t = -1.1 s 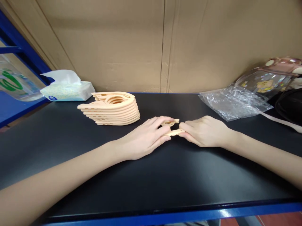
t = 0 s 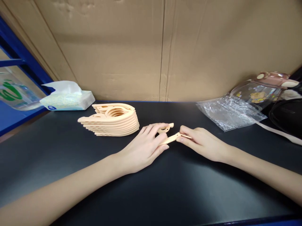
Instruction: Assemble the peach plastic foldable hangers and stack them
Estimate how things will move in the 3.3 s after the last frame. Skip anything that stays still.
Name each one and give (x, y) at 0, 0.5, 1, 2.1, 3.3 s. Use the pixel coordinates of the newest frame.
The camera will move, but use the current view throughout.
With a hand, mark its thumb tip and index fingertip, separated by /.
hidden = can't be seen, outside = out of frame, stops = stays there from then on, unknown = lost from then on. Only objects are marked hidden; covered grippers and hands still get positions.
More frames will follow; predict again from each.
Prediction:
peach plastic foldable hanger: (173, 137) (174, 139) (174, 140) (169, 151) (172, 146)
left hand: (168, 146)/(166, 145) (168, 147)/(167, 147) (168, 148)/(169, 147) (170, 165)/(165, 129) (159, 144)/(170, 128)
right hand: (177, 138)/(188, 141) (178, 140)/(189, 143) (179, 141)/(184, 141) (186, 157)/(181, 157) (179, 140)/(178, 137)

